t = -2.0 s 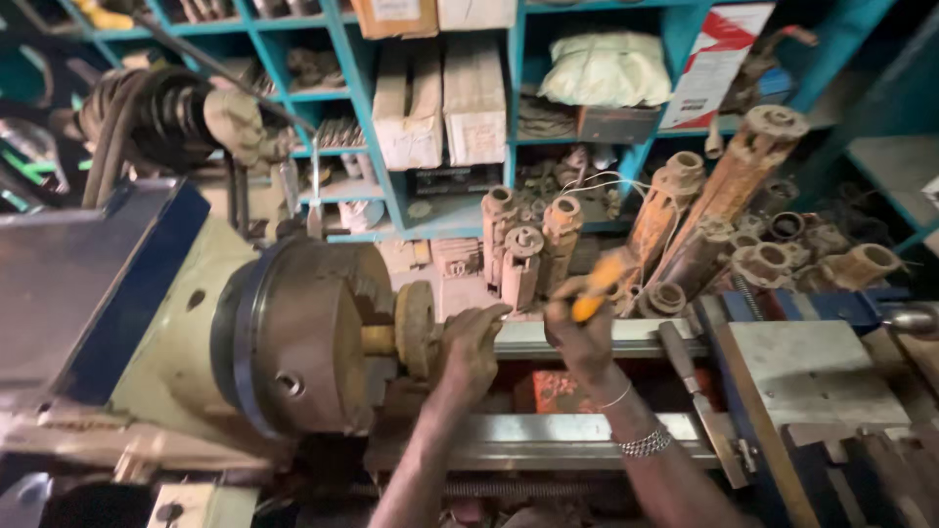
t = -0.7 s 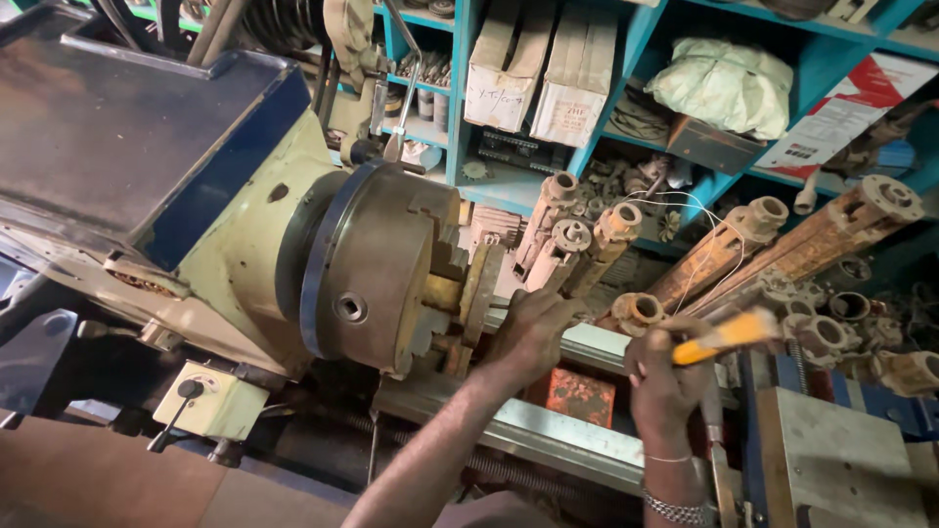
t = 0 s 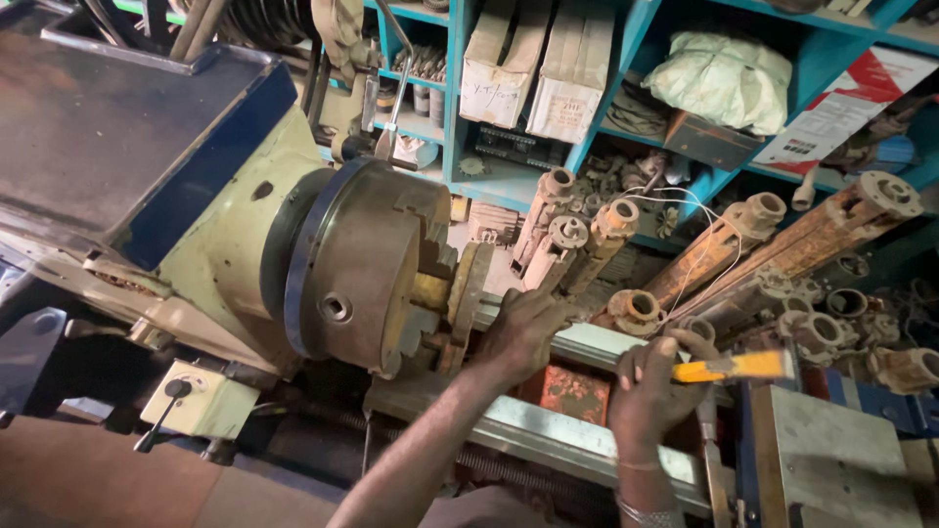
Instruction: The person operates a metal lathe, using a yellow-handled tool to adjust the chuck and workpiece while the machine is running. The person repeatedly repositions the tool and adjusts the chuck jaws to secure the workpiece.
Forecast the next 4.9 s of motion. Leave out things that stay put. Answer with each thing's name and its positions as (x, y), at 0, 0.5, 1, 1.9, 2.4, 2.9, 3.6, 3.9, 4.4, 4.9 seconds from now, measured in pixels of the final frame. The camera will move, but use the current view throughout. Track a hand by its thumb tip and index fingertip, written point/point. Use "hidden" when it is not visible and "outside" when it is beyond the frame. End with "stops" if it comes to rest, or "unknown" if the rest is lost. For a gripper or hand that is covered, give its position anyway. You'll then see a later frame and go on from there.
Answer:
yellow-handled flat tool: (731, 367) (593, 327) (710, 366) (724, 345) (583, 342) (714, 338) (611, 374) (627, 384) (606, 398) (630, 468)
thin metal punch: hidden hidden hidden hidden hidden hidden (581, 368) (599, 379) (581, 388) (592, 391)
round lathe chuck with flanged workpiece: (367, 267) (367, 267) (367, 267) (367, 267) (367, 267) (367, 267) (385, 256) (377, 267) (376, 254) (323, 307)
left hand: (552, 312)/(579, 308) (554, 317)/(576, 305) (553, 312)/(571, 309) (547, 314)/(573, 305) (554, 319)/(571, 309) (538, 318)/(568, 310) (511, 301)/(498, 279) (442, 200)/(397, 163) (410, 259)/(383, 199) (357, 356)/(311, 318)
right hand: (651, 341)/(661, 334) (594, 356)/(595, 325) (637, 330)/(643, 325) (647, 323)/(656, 315) (592, 358)/(592, 324) (637, 321)/(645, 311) (573, 380)/(569, 376) (593, 386)/(586, 391) (574, 401)/(565, 410) (606, 449)/(606, 441)

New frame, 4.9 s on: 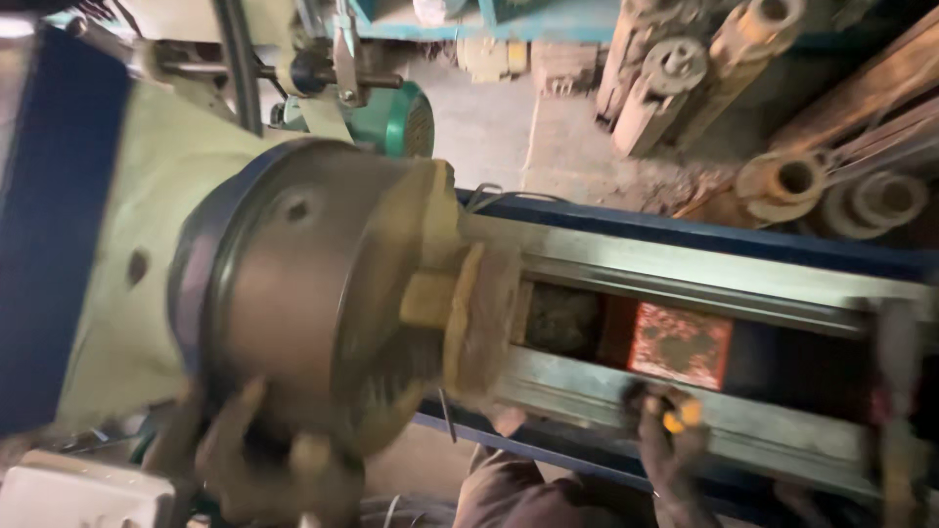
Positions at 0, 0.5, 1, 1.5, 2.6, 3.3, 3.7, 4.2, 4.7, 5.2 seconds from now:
yellow-handled flat tool: (684, 417) (684, 391) (684, 365) (608, 348) (642, 350) (612, 346) (618, 347) (606, 337) (612, 351) (610, 343)
thin metal punch: (637, 338) (650, 342) (665, 346) (559, 331) (503, 338) hidden hidden (520, 297) (548, 277) (544, 274)
round lathe chuck with flanged workpiece: (315, 293) (274, 391) (324, 250) (351, 207) (351, 207) (370, 203) (386, 205) (380, 227) stops
left hand: (345, 346)/(300, 308) (514, 364)/(469, 308) (384, 359)/(298, 337) (559, 337)/(568, 329) (571, 366)/(583, 343) (399, 267)/(320, 230) (408, 206)/(331, 141) (583, 377)/(621, 353) (607, 322)/(616, 303) (595, 305)/(606, 290)
right hand: (655, 399)/(655, 390) (752, 448)/(755, 440) (650, 351)/(646, 351) (565, 356)/(568, 347) (620, 359)/(612, 359) (598, 349)/(605, 337) (602, 352)/(611, 342) (600, 357)/(613, 337) (601, 358)/(612, 349) (601, 359)/(606, 352)

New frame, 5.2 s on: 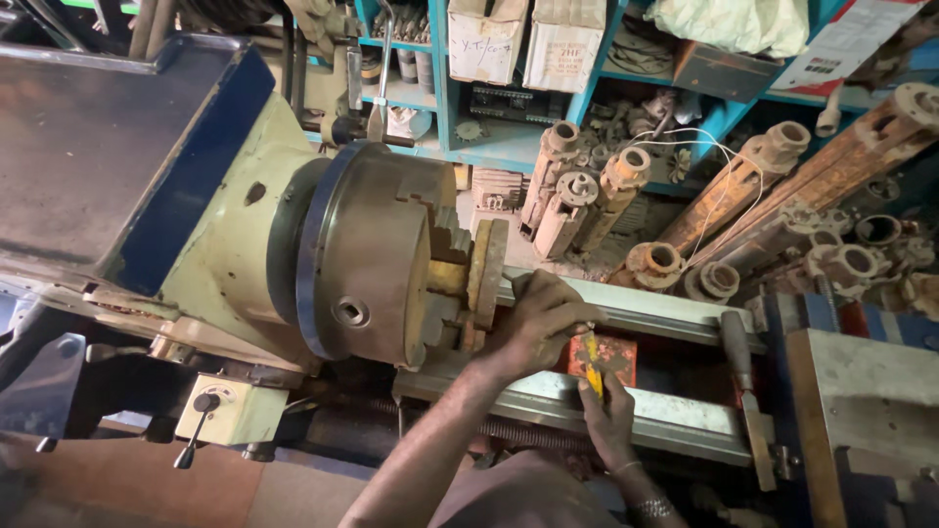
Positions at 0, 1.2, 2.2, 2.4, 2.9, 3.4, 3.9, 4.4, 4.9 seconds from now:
yellow-handled flat tool: (591, 367) (596, 416) (602, 449) (577, 398) (629, 417) (579, 339) (625, 435) (554, 360) (613, 436)
thin metal punch: (543, 302) (525, 333) (534, 335) (537, 338) (544, 329) (526, 304) (539, 341) stops
left hand: (590, 331)/(602, 317) (541, 343)/(536, 339) (553, 351)/(546, 336) (558, 351)/(547, 336) (561, 341)/(553, 336) (567, 341)/(558, 337) (561, 333)/(551, 338) (565, 350)/(554, 347) (566, 341)/(563, 335)
right hand: (584, 382)/(587, 375) (573, 416)/(562, 392) (579, 430)/(579, 419) (574, 413)/(571, 399) (595, 401)/(607, 399) (592, 392)/(593, 368) (601, 430)/(597, 411) (575, 407)/(577, 389) (568, 408)/(567, 385)

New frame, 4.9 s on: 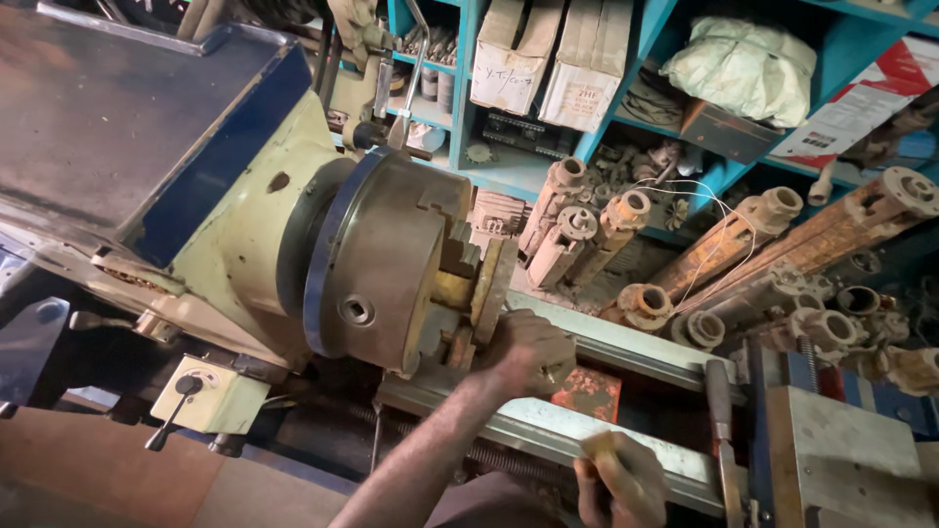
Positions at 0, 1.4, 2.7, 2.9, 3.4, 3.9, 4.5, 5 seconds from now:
yellow-handled flat tool: (607, 461) (621, 402) (632, 358) (674, 366) (623, 341) (691, 351) (628, 340) (712, 360)
thin metal punch: (534, 361) (546, 329) (560, 316) (559, 319) (556, 312) stops
left hand: (567, 364)/(565, 357) (600, 356)/(585, 348) (588, 329)/(600, 319) (589, 326)/(596, 318) (581, 312)/(590, 305) stops
right hand: (565, 428)/(569, 405) (606, 424)/(623, 396) (633, 391)/(654, 353) (635, 385)/(670, 340) (637, 385)/(667, 344) (669, 369)/(713, 322) (630, 367)/(644, 326) (669, 363)/(687, 333)

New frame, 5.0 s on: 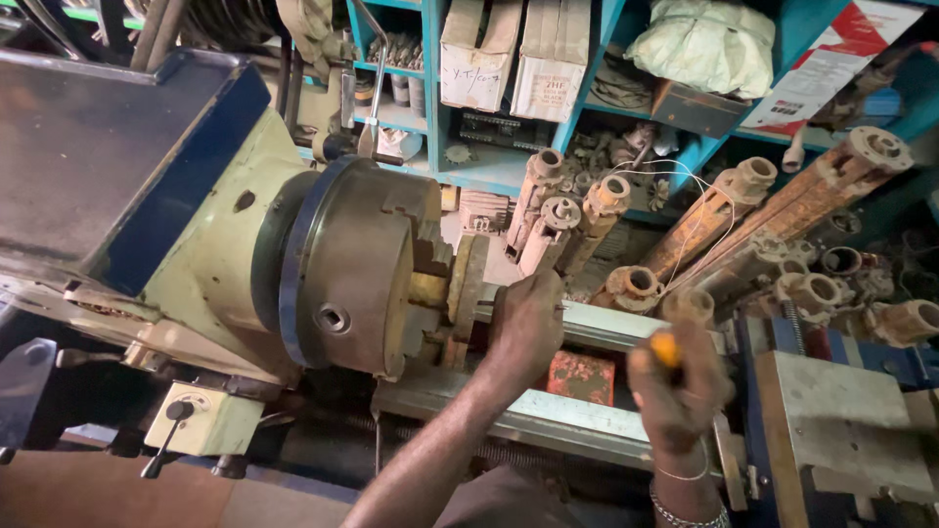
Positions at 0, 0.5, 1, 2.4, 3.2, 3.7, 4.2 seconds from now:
yellow-handled flat tool: (672, 334) (694, 344) (589, 328) (577, 332) (571, 384) (585, 403) (586, 396)
thin metal punch: (522, 305) (522, 307) (523, 303) (525, 307) (584, 367) (596, 379) (593, 373)
left hand: (553, 298)/(553, 295) (551, 304)/(555, 298) (555, 304)/(558, 292) (555, 311)/(555, 310) (487, 237)/(433, 196) (418, 251)/(379, 202) (398, 293)/(352, 261)
right hand: (632, 342)/(647, 311) (666, 358)/(708, 326) (588, 364)/(595, 322) (569, 366)/(586, 321) (557, 402)/(558, 378) (568, 421)/(569, 407) (568, 411)/(566, 388)

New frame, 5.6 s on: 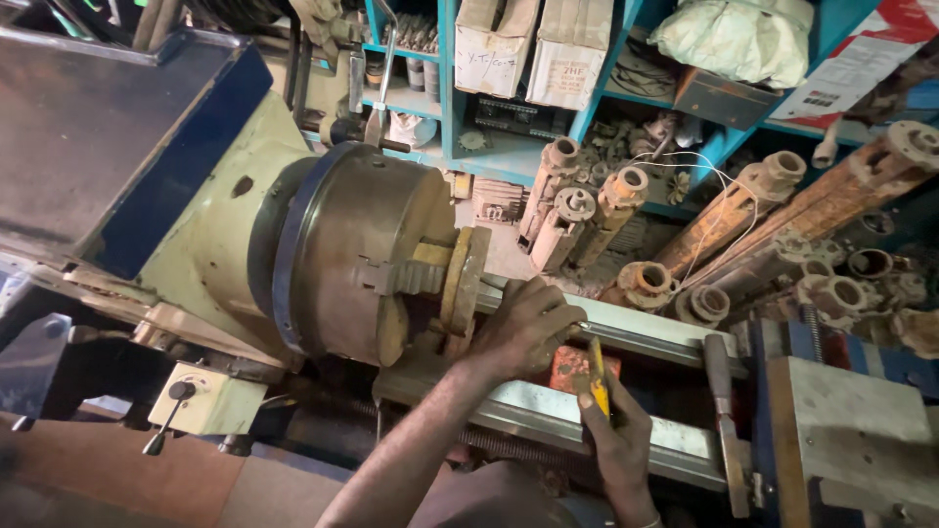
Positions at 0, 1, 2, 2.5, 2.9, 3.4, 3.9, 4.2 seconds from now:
yellow-handled flat tool: (597, 378) (631, 432) (608, 381) (605, 391) (576, 348) (637, 388) (676, 460) (632, 386)
thin metal punch: (537, 308) (536, 333) (539, 328) (525, 308) (530, 324) (540, 335) stops
left hand: (574, 332)/(582, 316) (546, 341)/(565, 328) (553, 328)/(567, 319) (557, 322)/(565, 317) stops
right hand: (585, 398)/(595, 367) (610, 450)/(595, 413) (601, 397)/(575, 394) (572, 415)/(582, 403) (576, 383)/(571, 391) (635, 395)/(608, 388) (642, 492)/(612, 452) (623, 406)/(596, 392)

